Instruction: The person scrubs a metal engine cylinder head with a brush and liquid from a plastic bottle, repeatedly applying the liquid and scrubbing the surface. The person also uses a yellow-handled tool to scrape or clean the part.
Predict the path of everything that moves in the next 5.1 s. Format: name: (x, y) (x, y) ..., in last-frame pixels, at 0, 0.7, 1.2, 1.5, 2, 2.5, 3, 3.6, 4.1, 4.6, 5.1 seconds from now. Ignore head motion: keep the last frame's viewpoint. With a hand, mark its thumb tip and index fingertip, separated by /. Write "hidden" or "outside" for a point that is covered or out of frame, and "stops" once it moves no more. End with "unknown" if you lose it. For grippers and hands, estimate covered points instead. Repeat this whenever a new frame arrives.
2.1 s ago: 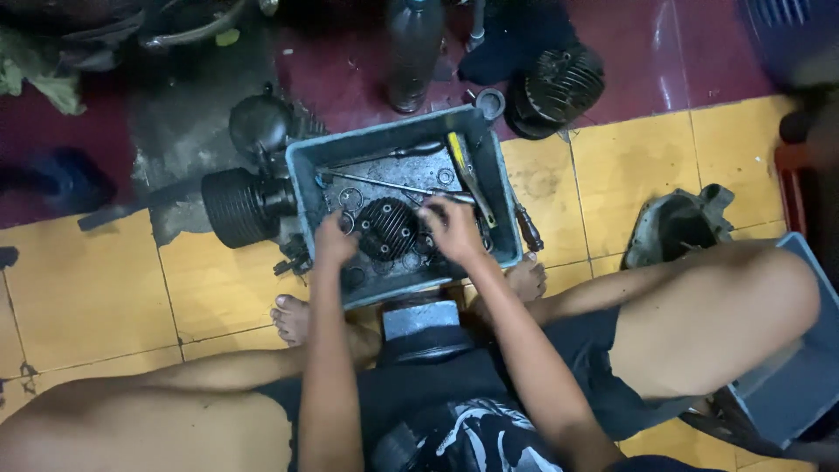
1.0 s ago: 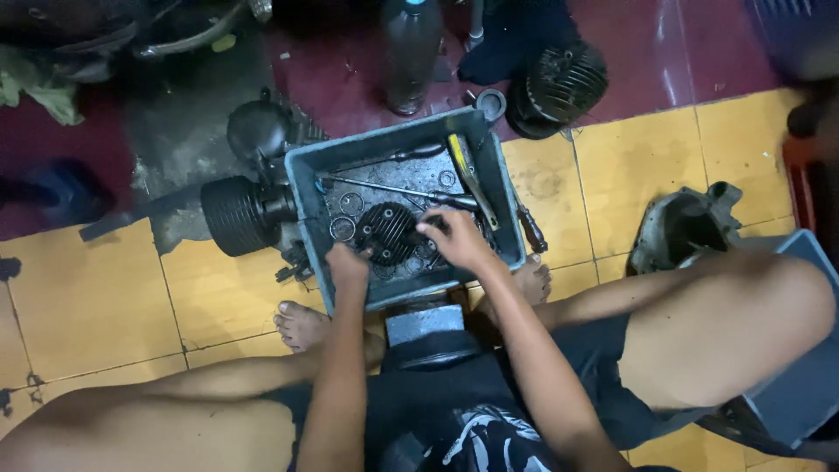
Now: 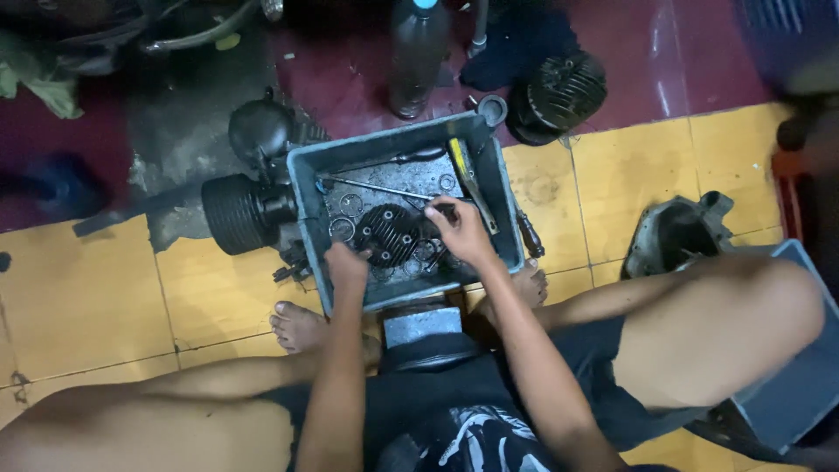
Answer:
black finned metal cylinder head: (387, 235) (387, 236) (390, 232) (393, 231) (388, 230) (390, 233) (370, 224) stops
yellow-tipped wire brush: (471, 184) (471, 184) (471, 184) (471, 184) (471, 184) (481, 185) (485, 175) (416, 225) (400, 200) (397, 241) (392, 204)
dark paintbrush with yellowish handle: (435, 218) (423, 205) (458, 197) (457, 185) stops
left hand: (370, 256)/(352, 254) (399, 268)/(350, 233) (415, 259)/(367, 205) (418, 260)/(381, 204) (417, 250)/(372, 205) (419, 250)/(372, 205) (371, 217)/(348, 208) (386, 217)/(360, 207) (384, 220)/(358, 207) (383, 223)/(357, 211) (375, 227)/(353, 214)
right hand: (429, 215)/(428, 209) (410, 196)/(407, 194) (462, 183)/(462, 182) (461, 196)/(463, 186) (473, 195)/(480, 186) (472, 230)/(484, 197) (483, 216)/(486, 195) (426, 262)/(426, 241) (409, 234)/(406, 217) (416, 285)/(417, 265) (403, 239)/(406, 223)

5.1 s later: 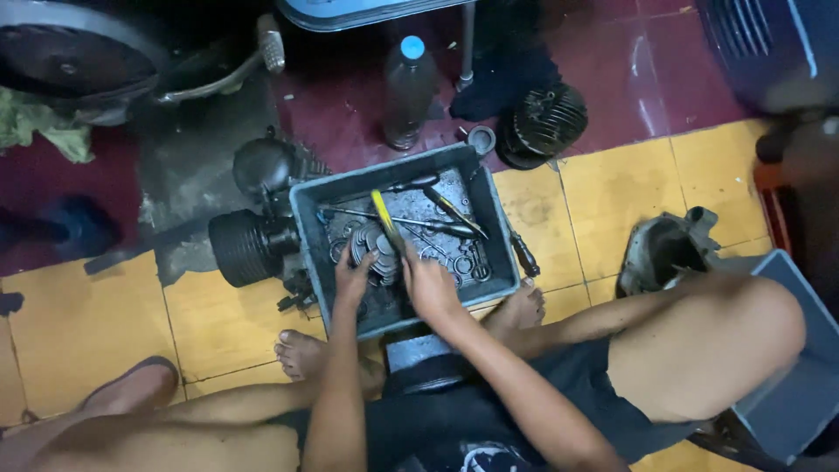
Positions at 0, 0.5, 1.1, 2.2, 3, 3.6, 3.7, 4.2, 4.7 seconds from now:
black finned metal cylinder head: (374, 252) (373, 251) (377, 250) (379, 251) (373, 244) (374, 256) (372, 257) (381, 271) (386, 266)
yellow-tipped wire brush: (392, 233) (390, 243) (400, 239) (400, 235) (427, 239) (420, 245) (414, 256) (411, 272) (394, 237)
left hand: (376, 251)/(356, 238) (377, 245)/(360, 234) (382, 248)/(361, 235) (383, 251)/(358, 235) (374, 240)/(326, 241) (382, 266)/(360, 245) (384, 270)/(364, 254) (394, 262)/(379, 252) (388, 253)/(382, 242)
right hand: (404, 263)/(406, 247) (402, 274)/(403, 269) (409, 267)/(412, 258) (408, 261)/(412, 263) (436, 266)/(437, 262) (430, 265)/(428, 262) (426, 284)/(422, 273) (427, 313)/(424, 288) (413, 268)/(407, 249)

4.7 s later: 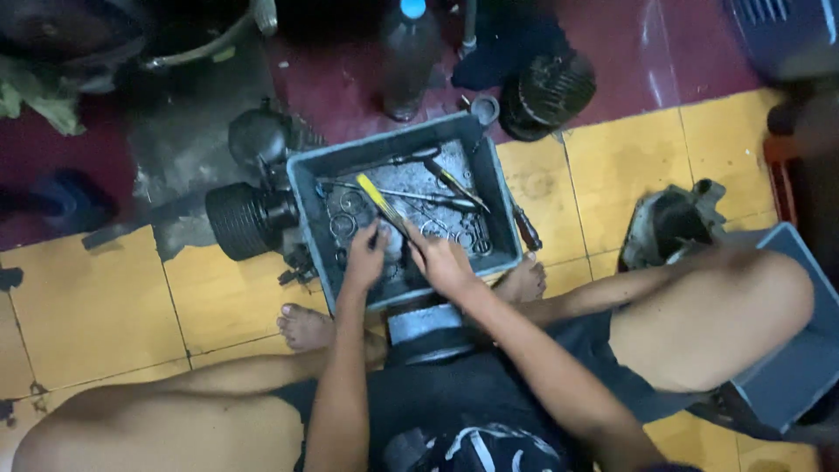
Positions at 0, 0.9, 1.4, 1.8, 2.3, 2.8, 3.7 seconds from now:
black finned metal cylinder head: (385, 244) (379, 244) (384, 237) (367, 236) (392, 218) (388, 222) (386, 225)
yellow-tipped wire brush: (392, 214) (405, 245) (392, 214) (385, 230) (411, 212) (422, 242) (413, 218)
left hand: (386, 231)/(380, 220) (378, 230)/(374, 221) (384, 227)/(376, 215) (357, 221)/(352, 220) (393, 209)/(376, 203) (390, 213)/(374, 205) (388, 219)/(367, 209)
right hand: (413, 245)/(405, 226) (428, 284)/(420, 253) (415, 248)/(403, 222) (403, 274)/(396, 243) (419, 253)/(421, 228) (440, 286)/(436, 258) (417, 259)/(422, 225)

